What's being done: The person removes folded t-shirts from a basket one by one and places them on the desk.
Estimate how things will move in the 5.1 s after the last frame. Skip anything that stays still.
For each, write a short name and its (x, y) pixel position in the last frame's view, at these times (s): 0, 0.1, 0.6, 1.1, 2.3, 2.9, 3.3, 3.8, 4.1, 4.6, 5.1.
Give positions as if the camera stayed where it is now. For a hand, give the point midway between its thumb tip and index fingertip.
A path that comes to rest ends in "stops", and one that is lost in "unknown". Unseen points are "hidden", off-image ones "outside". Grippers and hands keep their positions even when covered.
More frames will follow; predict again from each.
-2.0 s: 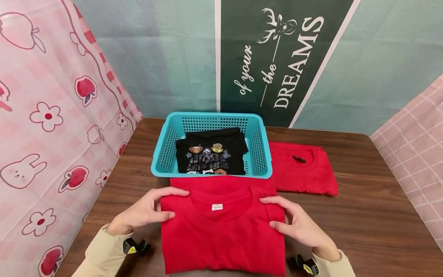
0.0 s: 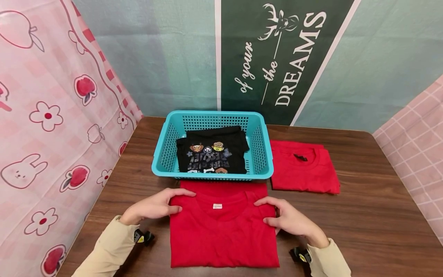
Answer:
left hand: (192, 204) (192, 204) (192, 201) (188, 199) (189, 197) (188, 196) (185, 196) (192, 172) (195, 144) (192, 145) (190, 148)
right hand: (264, 216) (264, 216) (264, 215) (265, 214) (271, 202) (272, 202) (283, 184) (275, 156) (255, 151) (241, 148) (242, 153)

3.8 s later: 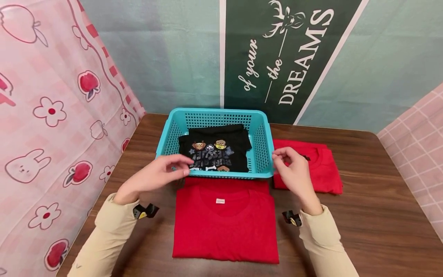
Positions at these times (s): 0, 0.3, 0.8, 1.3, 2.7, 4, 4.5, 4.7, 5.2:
left hand: (194, 170) (197, 143) (195, 143) (192, 146) (197, 151) (206, 155) (204, 155) (203, 153) (204, 151)
right hand: (278, 156) (258, 150) (243, 147) (244, 152) (238, 158) (237, 154) (237, 153) (237, 154) (237, 149)

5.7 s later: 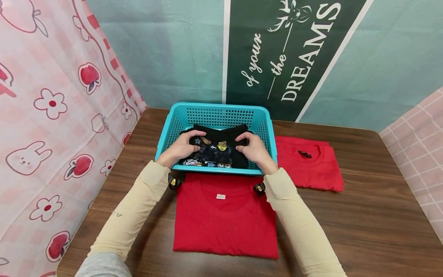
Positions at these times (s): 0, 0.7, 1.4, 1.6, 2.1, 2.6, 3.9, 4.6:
folded black t-shirt with cartoon print: (217, 149) (217, 147) (217, 147) (217, 146) (218, 144) (218, 144) (222, 155) (226, 159)
left hand: (206, 141) (208, 138) (207, 136) (207, 135) (205, 132) (203, 128) (208, 139) (212, 145)
right hand: (241, 143) (240, 142) (241, 140) (243, 138) (244, 135) (247, 132) (255, 140) (261, 142)

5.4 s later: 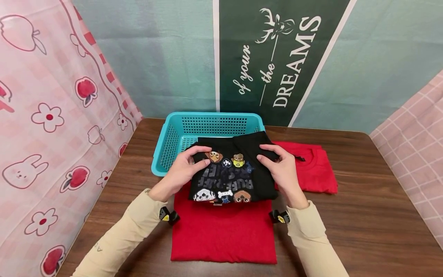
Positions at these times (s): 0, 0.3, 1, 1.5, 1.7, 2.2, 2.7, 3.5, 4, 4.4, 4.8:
folded black t-shirt with cartoon print: (231, 169) (235, 169) (246, 171) (258, 176) (263, 178) (272, 183) (281, 188) (299, 197) (306, 206) (316, 215) (323, 223)
left hand: (214, 156) (217, 157) (226, 162) (238, 167) (242, 170) (251, 175) (263, 182) (280, 193) (287, 202) (296, 213) (302, 221)
right hand: (265, 150) (269, 151) (284, 155) (296, 158) (301, 161) (310, 167) (320, 173) (336, 184) (345, 192) (353, 200) (359, 207)

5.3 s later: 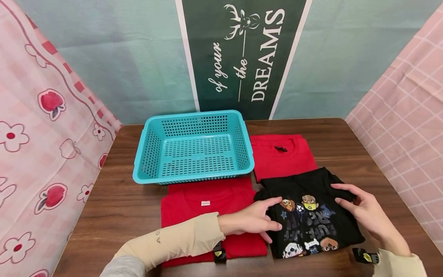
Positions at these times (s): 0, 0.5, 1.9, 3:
folded black t-shirt with cartoon print: (309, 213) (311, 217) (316, 224) (317, 225)
left hand: (290, 216) (290, 220) (295, 227) (296, 229)
right hand: (341, 194) (342, 198) (348, 212) (354, 214)

